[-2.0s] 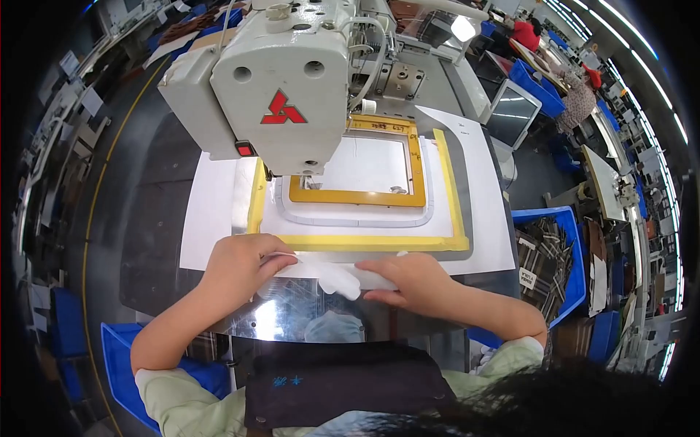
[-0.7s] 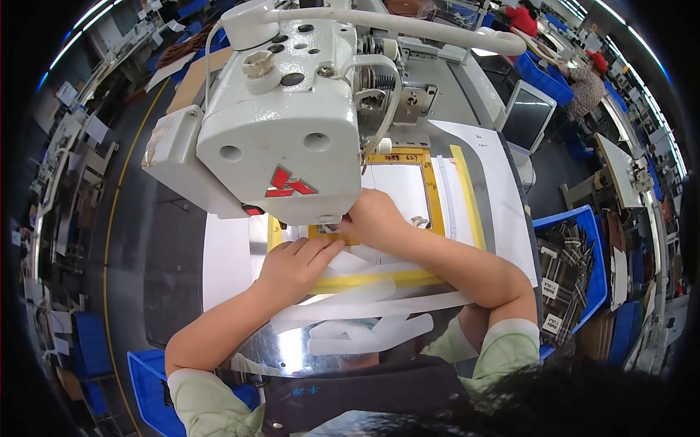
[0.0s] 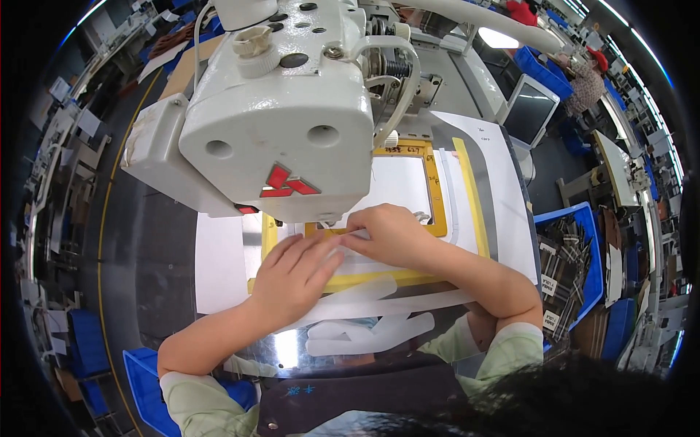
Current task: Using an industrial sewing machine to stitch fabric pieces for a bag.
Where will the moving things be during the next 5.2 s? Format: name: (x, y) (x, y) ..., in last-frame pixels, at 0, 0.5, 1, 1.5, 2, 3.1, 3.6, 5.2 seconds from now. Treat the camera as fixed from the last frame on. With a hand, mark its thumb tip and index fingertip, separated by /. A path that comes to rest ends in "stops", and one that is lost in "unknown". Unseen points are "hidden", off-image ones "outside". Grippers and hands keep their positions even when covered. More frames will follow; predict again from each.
white backing strip: (341, 240) (346, 221) (373, 217) (385, 215) (391, 216) (372, 217) stops
plaid fabric panel: hidden hidden hidden hidden hidden (208, 365) (214, 348) (244, 267)
left hand: (319, 269)/(329, 249) (338, 276)/(337, 234) (343, 278)/(343, 235) (335, 276)/(341, 235) (338, 273)/(341, 234) (129, 350)/(134, 343) (231, 333)/(228, 335) (252, 191)/(249, 168)
right hand: (343, 238)/(355, 234) (360, 215)/(372, 211) (400, 215)/(414, 213) (413, 215)/(433, 215) (423, 193)/(432, 191) (407, 252)/(408, 248) (398, 277)/(399, 274) (304, 273)/(281, 261)

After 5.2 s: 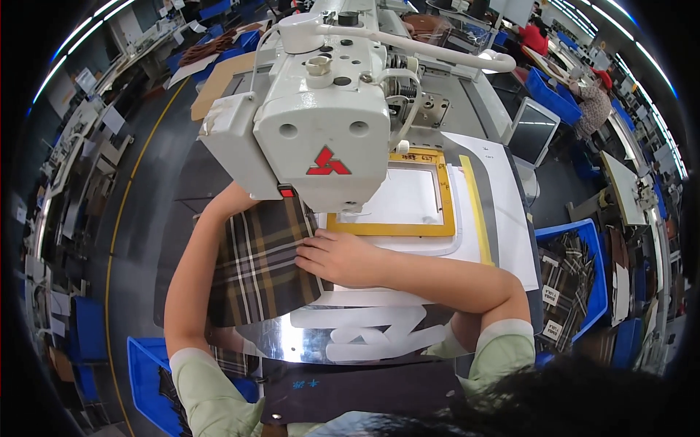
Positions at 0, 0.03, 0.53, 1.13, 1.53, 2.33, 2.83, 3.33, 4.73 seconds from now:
plaid fabric panel: (266, 260) (266, 260) (345, 241) (381, 229) (382, 208) (389, 207) (392, 215) stops
plaid pocket piece with white label: hidden hidden hidden hidden hidden hidden hidden (542, 271) (378, 208)
left hand: (280, 194)/(278, 174) (279, 193)/(277, 174) (267, 193)/(268, 178) (297, 200)/(296, 186) (281, 194)/(279, 184) (335, 288)/(339, 262) (333, 284)/(337, 262) (319, 272)/(328, 257) (323, 197)/(329, 170)
right hand: (320, 269)/(300, 257) (321, 269)/(301, 257) (414, 269)/(399, 254) (444, 181)/(444, 177) (443, 150)/(446, 145) (432, 271)/(431, 259) (430, 272)/(435, 261) (551, 265)/(553, 255) (374, 172)/(374, 169)

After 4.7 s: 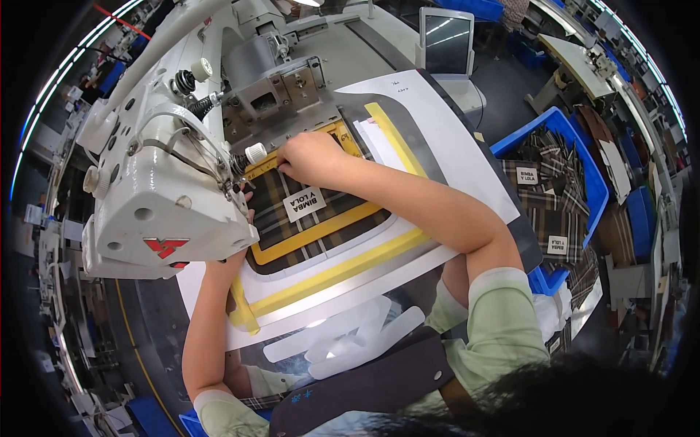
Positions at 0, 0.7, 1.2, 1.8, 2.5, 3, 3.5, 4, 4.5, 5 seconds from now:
plaid pocket piece with white label: (305, 201) (301, 201) (310, 200) (317, 194) (318, 195) (311, 198) (315, 204) (315, 221) (318, 237) (317, 242)
left hand: (247, 219)/(239, 191) (247, 219)/(251, 199) (258, 230)/(256, 208) (260, 222)/(259, 203) (259, 227)/(260, 203) unknown
right hand: (283, 168)/(283, 164) (283, 185)/(281, 179) (290, 260)/(273, 249) (296, 253)/(280, 243) (297, 254)/(283, 243) (300, 250)/(292, 240) (304, 256)/(292, 246) (284, 236)/(274, 220) (283, 245)/(265, 224) (363, 217)/(355, 189)

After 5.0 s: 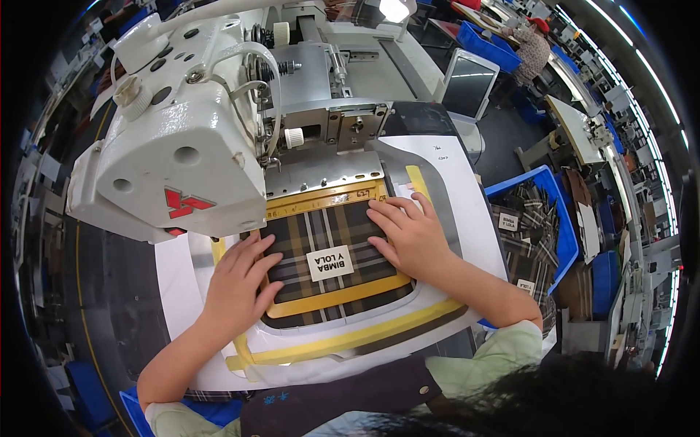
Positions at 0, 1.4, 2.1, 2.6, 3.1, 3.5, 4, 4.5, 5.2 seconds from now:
plaid pocket piece with white label: (328, 253) (304, 274) (291, 278) (260, 286) (250, 289) (247, 289) (242, 285) (239, 269) (231, 248)
left hand: (272, 281)/(273, 254) (263, 293)/(265, 267) (305, 289)/(303, 260) (295, 288)/(291, 257) (293, 294)/(289, 259) (291, 297)/(287, 263) (283, 335)/(284, 306) (289, 324)/(286, 288) (277, 283)/(265, 244)
right hand: (373, 239)/(373, 211) (356, 258)/(353, 231) (339, 267)/(336, 243) (314, 277)/(306, 252) (325, 313)/(311, 296) (321, 321)/(312, 304) (325, 312)/(310, 299) (315, 297)/(304, 282) (310, 251)/(300, 241)

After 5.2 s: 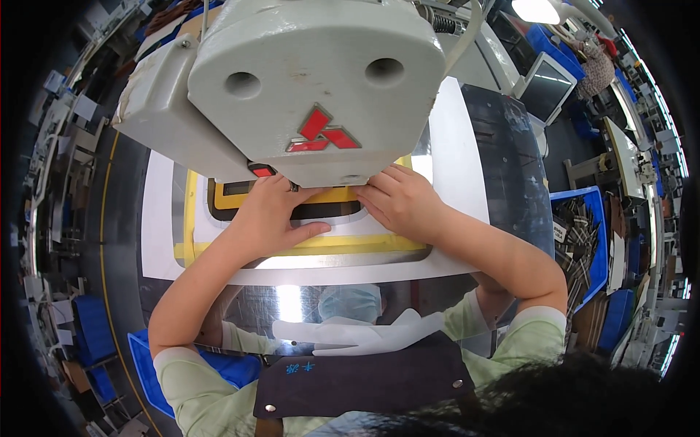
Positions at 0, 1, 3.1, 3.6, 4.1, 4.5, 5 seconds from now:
plaid fabric panel: (282, 197) (282, 197) (110, 234) (185, 378) hidden hidden hidden
white backing strip: hidden hidden (399, 291) (411, 277) (378, 254) (354, 252) (373, 228)
left hand: (325, 229)/(319, 186) (384, 338)/(411, 322) (94, 295)/(83, 285) (208, 388)/(197, 385) (286, 290)/(281, 254) (297, 256)/(293, 247) (353, 235)/(354, 229)
right hand: (368, 202)/(360, 188) (372, 201)/(365, 185) (426, 286)/(427, 263) (430, 261)/(424, 258) (396, 243)/(389, 237) (416, 250)/(411, 245) (406, 235)/(408, 220)

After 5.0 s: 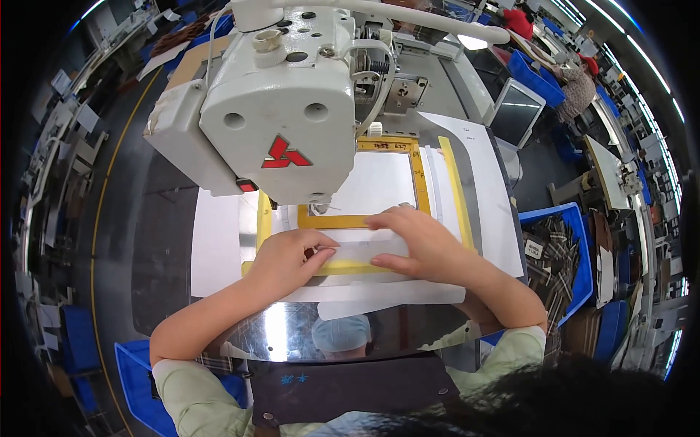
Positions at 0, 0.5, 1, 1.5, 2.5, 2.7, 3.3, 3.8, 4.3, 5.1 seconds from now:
white backing strip: (348, 247) (326, 211) (346, 204) (367, 204) (359, 203) stops
plaid fabric panel: (211, 359) (211, 359) (211, 359) (211, 359) (211, 359) (211, 359) (206, 340) (148, 337) (203, 261) (219, 239)
left hand: (330, 252)/(331, 248) (334, 259)/(331, 223) (331, 259)/(331, 216) (331, 259)/(332, 217) (312, 274)/(312, 255) (101, 311)/(102, 292) (218, 329)/(215, 331) (137, 351)/(142, 351) (222, 250)/(223, 249) (240, 179)/(239, 161)
right hand: (377, 252)/(379, 239) (334, 207)/(349, 202) (372, 206)/(387, 199) (400, 203)/(415, 206) (403, 203)/(410, 200) (405, 297)/(389, 285) (361, 302)/(343, 296) (352, 304)/(339, 299) (345, 311)/(337, 305) (265, 260)/(246, 250)

